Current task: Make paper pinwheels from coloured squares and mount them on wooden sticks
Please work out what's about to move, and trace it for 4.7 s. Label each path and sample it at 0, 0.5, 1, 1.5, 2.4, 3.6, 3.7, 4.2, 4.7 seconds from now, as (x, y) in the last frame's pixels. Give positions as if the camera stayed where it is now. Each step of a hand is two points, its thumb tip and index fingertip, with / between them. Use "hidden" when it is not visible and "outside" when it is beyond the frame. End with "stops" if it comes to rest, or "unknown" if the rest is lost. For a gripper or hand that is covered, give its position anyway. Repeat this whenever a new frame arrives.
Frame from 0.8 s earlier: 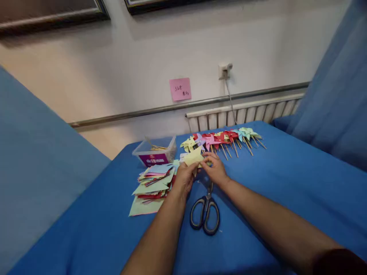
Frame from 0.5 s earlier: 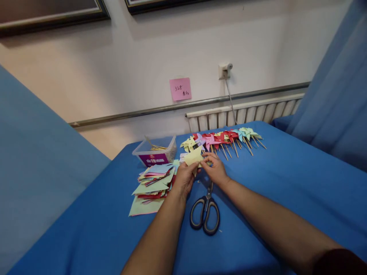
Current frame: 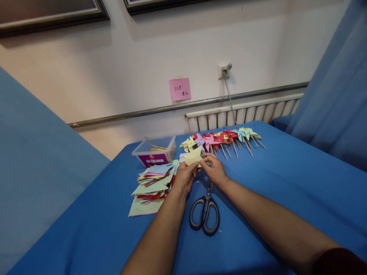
yellow paper pinwheel: (193, 157) (199, 164) (203, 170) (203, 163) (200, 164) (191, 159) (191, 159) (195, 161) (197, 161)
left hand: (200, 163)/(198, 157) (199, 168)/(198, 160) (201, 173)/(200, 165) (200, 163)/(199, 161) (199, 165)/(195, 167) (193, 163)/(191, 159) (194, 163)/(191, 161) (198, 164)/(194, 165) (199, 165)/(194, 167)
right hand: (202, 161)/(202, 165) (206, 157)/(209, 147) (201, 172)/(201, 163) (202, 161)/(206, 156) (201, 164)/(204, 157) (197, 171)/(195, 171) (197, 169)/(196, 169) (201, 165)/(203, 169) (202, 165)/(204, 168)

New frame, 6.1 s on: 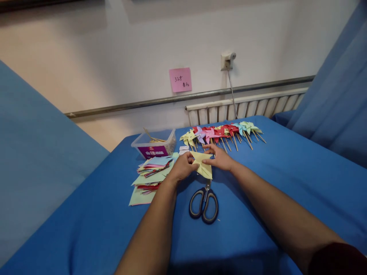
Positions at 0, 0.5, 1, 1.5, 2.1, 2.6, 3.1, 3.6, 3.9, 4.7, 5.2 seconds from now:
yellow paper pinwheel: (202, 163) (204, 166) (202, 157) (201, 158) (190, 154) (193, 153) (195, 155) (195, 155) (194, 155) (194, 156) (203, 169)
left hand: (200, 167)/(199, 159) (201, 169)/(202, 159) (200, 157)/(199, 157) (200, 159)/(198, 159) (191, 154)/(190, 150) (194, 155)/(192, 153) (199, 157)/(194, 157) (199, 157)/(194, 158) (198, 156)/(194, 156) (199, 157)/(194, 158) (202, 170)/(196, 170)
right hand: (203, 162)/(203, 148) (201, 166)/(201, 158) (202, 154)/(205, 150) (200, 156)/(204, 152) (195, 166)/(192, 162) (197, 159)/(197, 162) (200, 157)/(202, 160) (200, 156)/(202, 160) (201, 157)/(201, 160) (202, 157)/(203, 157) (201, 168)/(200, 159)

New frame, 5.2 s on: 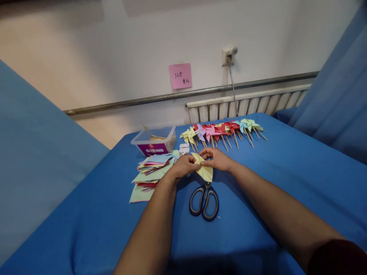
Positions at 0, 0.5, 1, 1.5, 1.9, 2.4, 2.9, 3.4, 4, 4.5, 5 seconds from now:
yellow paper pinwheel: (202, 167) (202, 154) (200, 155) (193, 153) (191, 152) (192, 151) (195, 151) (196, 151) (197, 152) (194, 152) (193, 151)
left hand: (201, 168)/(196, 168) (198, 153)/(198, 151) (201, 155)/(202, 152) (193, 152)/(193, 148) (193, 152)/(192, 147) (195, 153)/(193, 149) (200, 154)/(197, 153) (200, 155)/(197, 155) (201, 155)/(196, 156) (196, 153)/(194, 150) (194, 152)/(191, 151)
right hand: (200, 166)/(200, 157) (202, 151)/(206, 147) (201, 152)/(206, 148) (204, 159)/(200, 148) (197, 160)/(195, 159) (198, 155)/(198, 157) (201, 155)/(203, 158) (201, 156)/(204, 159) (201, 155)/(204, 158) (206, 146)/(206, 148) (202, 149)/(203, 151)

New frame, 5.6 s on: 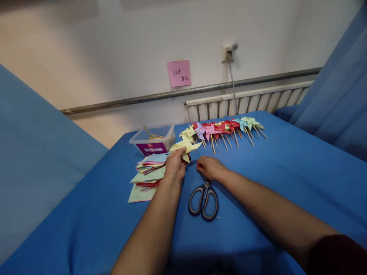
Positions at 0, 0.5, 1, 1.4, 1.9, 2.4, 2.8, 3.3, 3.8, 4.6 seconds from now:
yellow paper pinwheel: (186, 147) (187, 147) (188, 147) (189, 148) (189, 147) (194, 147) (195, 146) stops
left hand: (187, 148)/(184, 149) (188, 148)/(185, 149) (189, 148)/(185, 149) (190, 148)/(186, 150) (191, 147)/(187, 151) (196, 148)/(193, 153) (198, 149)/(195, 154) stops
right hand: (198, 168)/(198, 170) (204, 165)/(201, 164) (203, 167)/(201, 168) (203, 168)/(201, 168) (202, 166)/(200, 167) (201, 150)/(200, 150) stops

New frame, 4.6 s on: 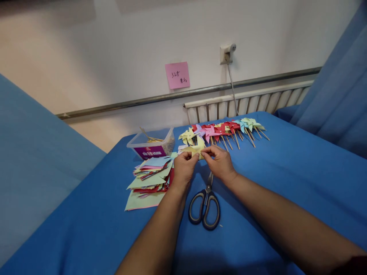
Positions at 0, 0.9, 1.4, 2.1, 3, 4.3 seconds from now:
right hand: (203, 153)/(201, 154) (203, 153)/(201, 155) (201, 153)/(204, 147) (199, 154)/(203, 156) stops

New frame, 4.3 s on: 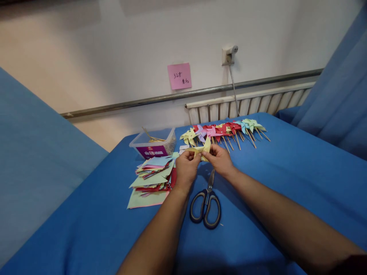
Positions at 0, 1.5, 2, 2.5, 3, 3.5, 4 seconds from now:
yellow paper pinwheel: (204, 150) (204, 152) (208, 151) (203, 154) (196, 152) (198, 155) (198, 156)
left hand: (201, 154)/(200, 153) (204, 156)/(200, 154) (206, 163)/(210, 153) (201, 159)/(203, 156) (202, 155)/(198, 155) stops
right hand: (201, 153)/(204, 154) (203, 153)/(205, 153) (205, 152)/(206, 151) (210, 147)/(205, 152) (202, 154)/(200, 152) stops

